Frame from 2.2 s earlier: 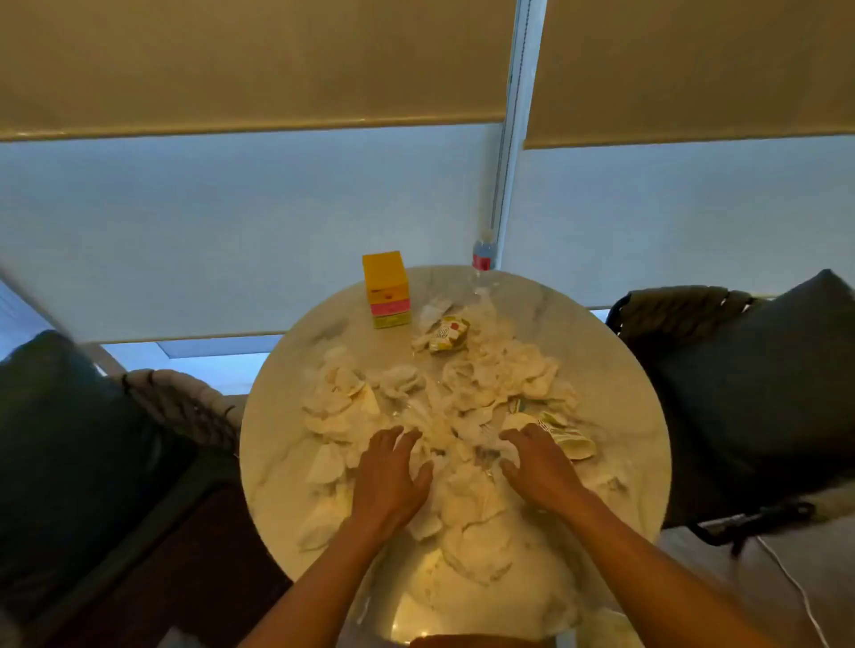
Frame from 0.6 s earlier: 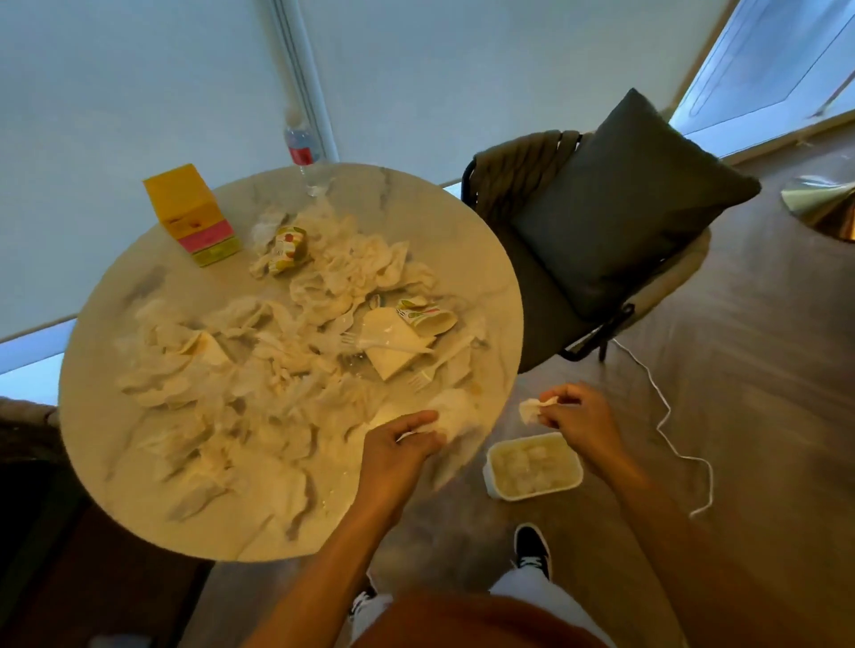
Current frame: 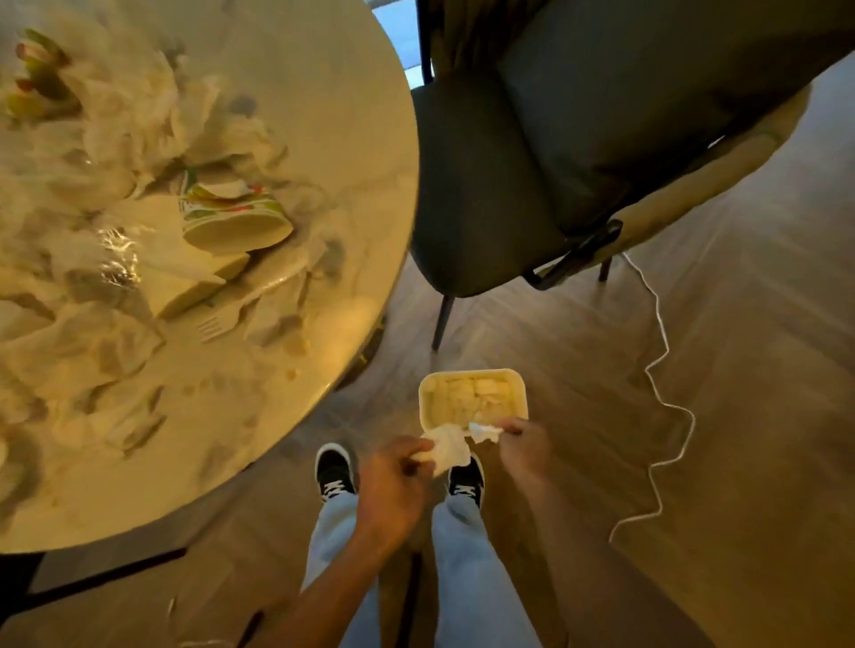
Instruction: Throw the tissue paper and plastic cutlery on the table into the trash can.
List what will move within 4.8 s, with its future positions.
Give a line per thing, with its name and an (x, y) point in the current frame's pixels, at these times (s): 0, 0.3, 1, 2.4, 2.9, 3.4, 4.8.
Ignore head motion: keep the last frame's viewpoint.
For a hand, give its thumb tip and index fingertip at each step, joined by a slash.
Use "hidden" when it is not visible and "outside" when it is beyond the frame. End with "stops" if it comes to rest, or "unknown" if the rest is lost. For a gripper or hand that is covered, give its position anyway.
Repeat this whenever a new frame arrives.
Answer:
crumpled white tissue: (445, 448) (438, 427) hidden hidden hidden hidden hidden
small white tissue: (485, 432) (461, 395) (457, 408) hidden hidden hidden hidden
white plastic fork with tissue: (265, 297) (265, 297) (265, 297) (266, 283) (227, 299) (416, 373) hidden
crumpled white tissue: (114, 418) (114, 418) (114, 418) (114, 418) (136, 405) (219, 424) (454, 413)
left hand: (428, 466)/(435, 447) (435, 441)/(431, 424) (428, 431)/(433, 410) (107, 443)/(110, 414) (95, 422)/(102, 423) (191, 462)/(171, 478) (452, 423)/(453, 410)
right hand: (506, 437)/(489, 423) (479, 416)/(474, 404) (465, 415)/(463, 407) (307, 264)/(305, 260) (307, 311)/(299, 311) (471, 408)/(463, 393) (506, 422)/(498, 411)

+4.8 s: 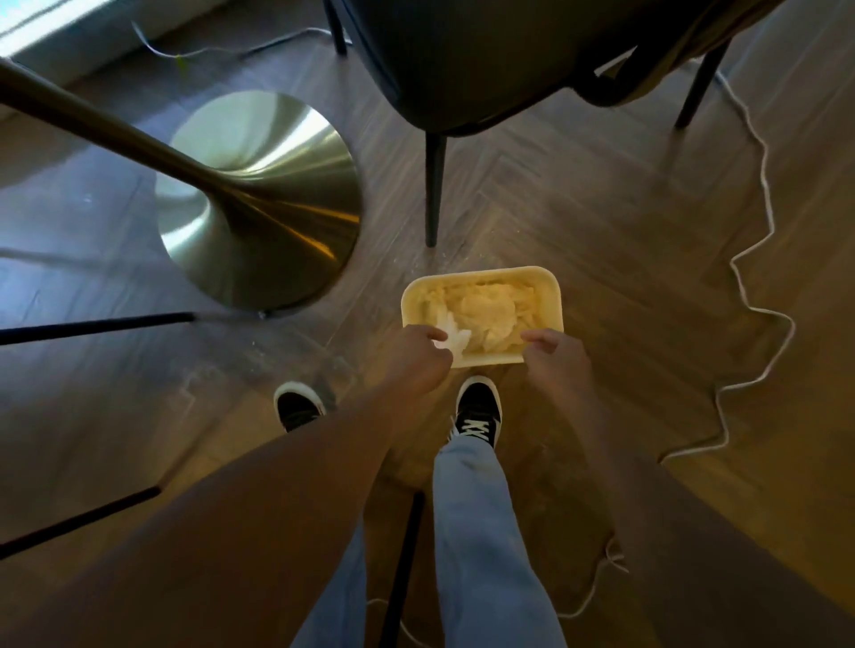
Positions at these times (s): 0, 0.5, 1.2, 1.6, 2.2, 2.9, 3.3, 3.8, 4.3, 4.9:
large white tissue: outside outside outside outside hidden outside (406, 343) (458, 322) hidden hidden
crumpled white tissue: outside outside outside outside hidden (531, 324) (469, 306) hidden hidden hidden
left hand: (446, 352)/(448, 333) (375, 415)/(382, 403) unknown
right hand: (531, 348)/(519, 332) (447, 323)/(437, 305) unknown

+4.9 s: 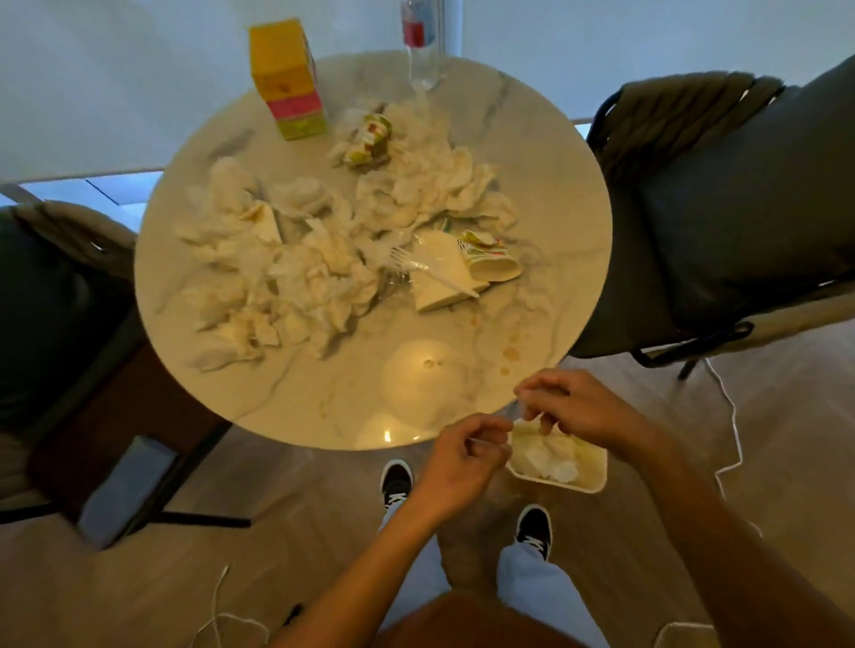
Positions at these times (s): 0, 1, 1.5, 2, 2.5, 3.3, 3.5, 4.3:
flattened fruit-patterned paper cup: (489, 258) (508, 245) (599, 325) (628, 437) (582, 452) (567, 465) stops
clear plastic wrapper: (397, 278) (422, 267) (447, 308) (605, 433) (559, 445) (535, 452) hidden hidden
left hand: (501, 453)/(514, 432) (412, 278)/(425, 242) (443, 265)/(451, 257) (596, 422)/(600, 402) (564, 445)/(548, 422) (541, 466)/(533, 442) (540, 454)/(538, 442) (577, 449)/(589, 443)
right hand: (524, 395)/(514, 393) (508, 239)/(515, 236) (649, 318)/(648, 322) (657, 440)/(649, 434) (597, 450)/(593, 447) (577, 462)/(578, 453) (585, 459)/(581, 453) (626, 372)/(624, 348)

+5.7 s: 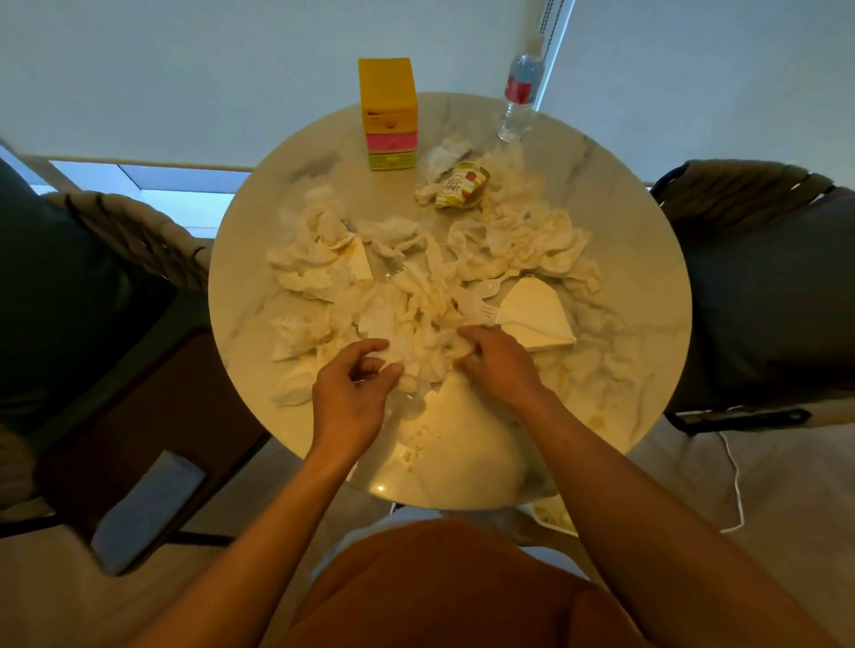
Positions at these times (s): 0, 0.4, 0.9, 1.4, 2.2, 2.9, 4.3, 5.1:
crumpled white tissue: (394, 361) (405, 376) (510, 386) (703, 449) (617, 495) (576, 494) hidden hidden
thin white tissue: (448, 345) (462, 326) (600, 358) (743, 455) (626, 524) (613, 522) hidden hidden
crumpled white tissue: hidden hidden hidden (434, 357) (434, 357) (434, 357) (434, 357) (417, 422)
left hand: (397, 364)/(391, 341) (396, 371)/(395, 359) (495, 375)/(499, 365) (670, 457)/(683, 454) (636, 525)/(644, 522) (570, 508)/(579, 498) (479, 424)/(480, 414) (425, 426)/(422, 396)
right hand: (460, 357)/(461, 331) (499, 329)/(502, 325) (609, 359)/(620, 346) (751, 459)/(746, 452) (643, 523)/(634, 514) (623, 512)/(613, 500) (538, 392)/(520, 372) (438, 421)/(422, 415)

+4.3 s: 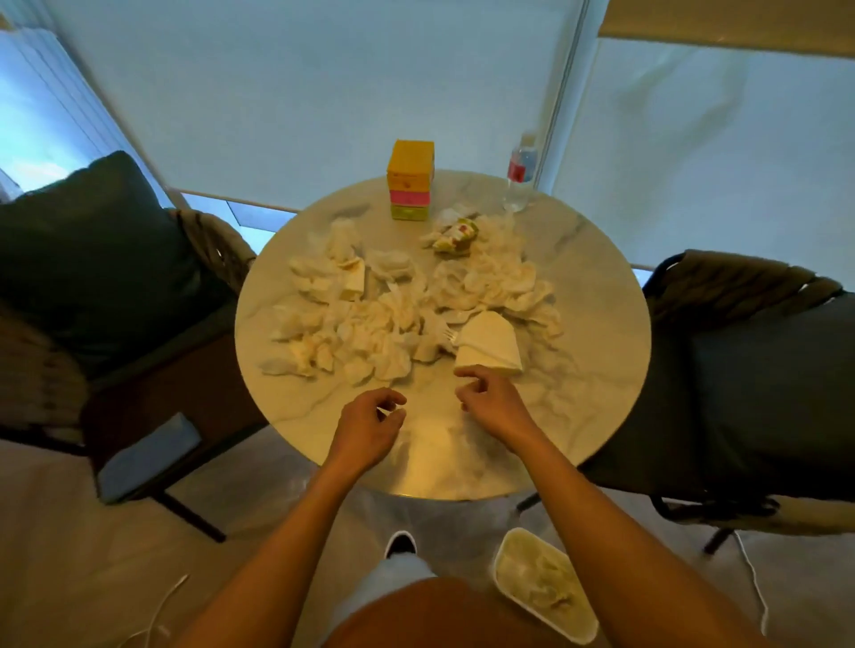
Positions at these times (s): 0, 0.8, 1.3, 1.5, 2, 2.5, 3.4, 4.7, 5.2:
crumpled white tissue: (393, 358) (357, 399) (346, 370) (347, 366) (351, 385) (403, 351) (476, 377) (597, 600) (589, 585)
crumpled white tissue: (367, 334) (367, 334) (367, 334) (367, 334) (367, 334) (365, 336) (413, 338) (571, 566) (545, 567)
left hand: (404, 409)/(407, 402) (355, 394)/(359, 371) (335, 357)/(333, 342) (326, 348)/(326, 337) (349, 365)/(353, 355) (358, 342)/(351, 314) (386, 329)/(392, 328) (566, 592)/(569, 568) (561, 600)/(555, 580)
right hand: (460, 393)/(452, 376) (365, 392)/(350, 380) (346, 359)/(344, 349) (357, 361)/(355, 350) (337, 368)/(335, 349) (408, 342)/(399, 340) (481, 374)/(472, 365) (604, 628)/(598, 604) (598, 616)/(588, 595)

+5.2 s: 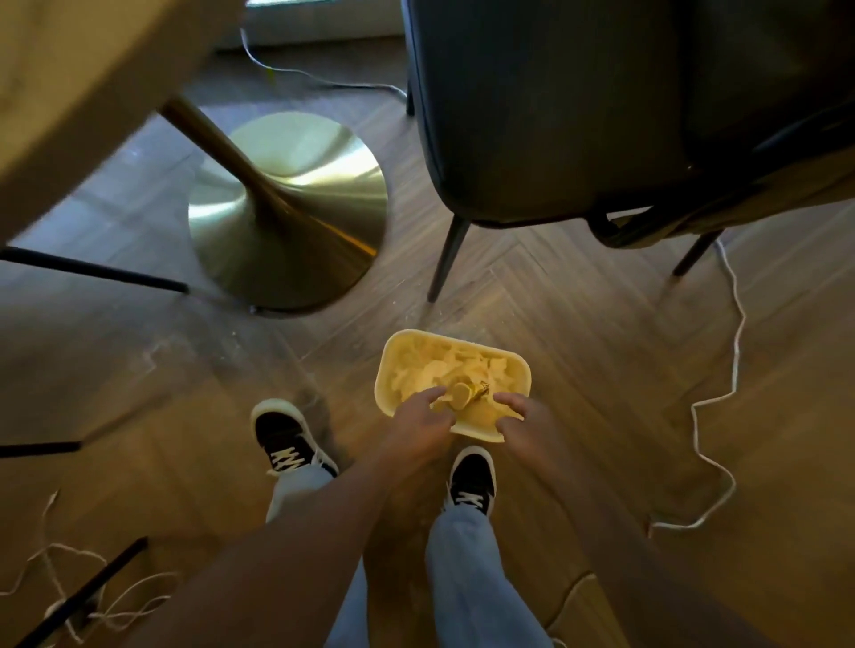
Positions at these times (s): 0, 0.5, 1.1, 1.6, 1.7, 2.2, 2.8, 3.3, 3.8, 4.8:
crumpled white tissue: hidden outside outside outside outside outside outside outside (124, 467) (426, 387)
crumpled white tissue: hidden hidden outside outside outside outside outside hidden (344, 437) (456, 371)
left hand: (452, 414)/(447, 385) (381, 406)/(390, 383) unknown
right hand: (505, 420)/(493, 393) (436, 380)/(410, 361) unknown

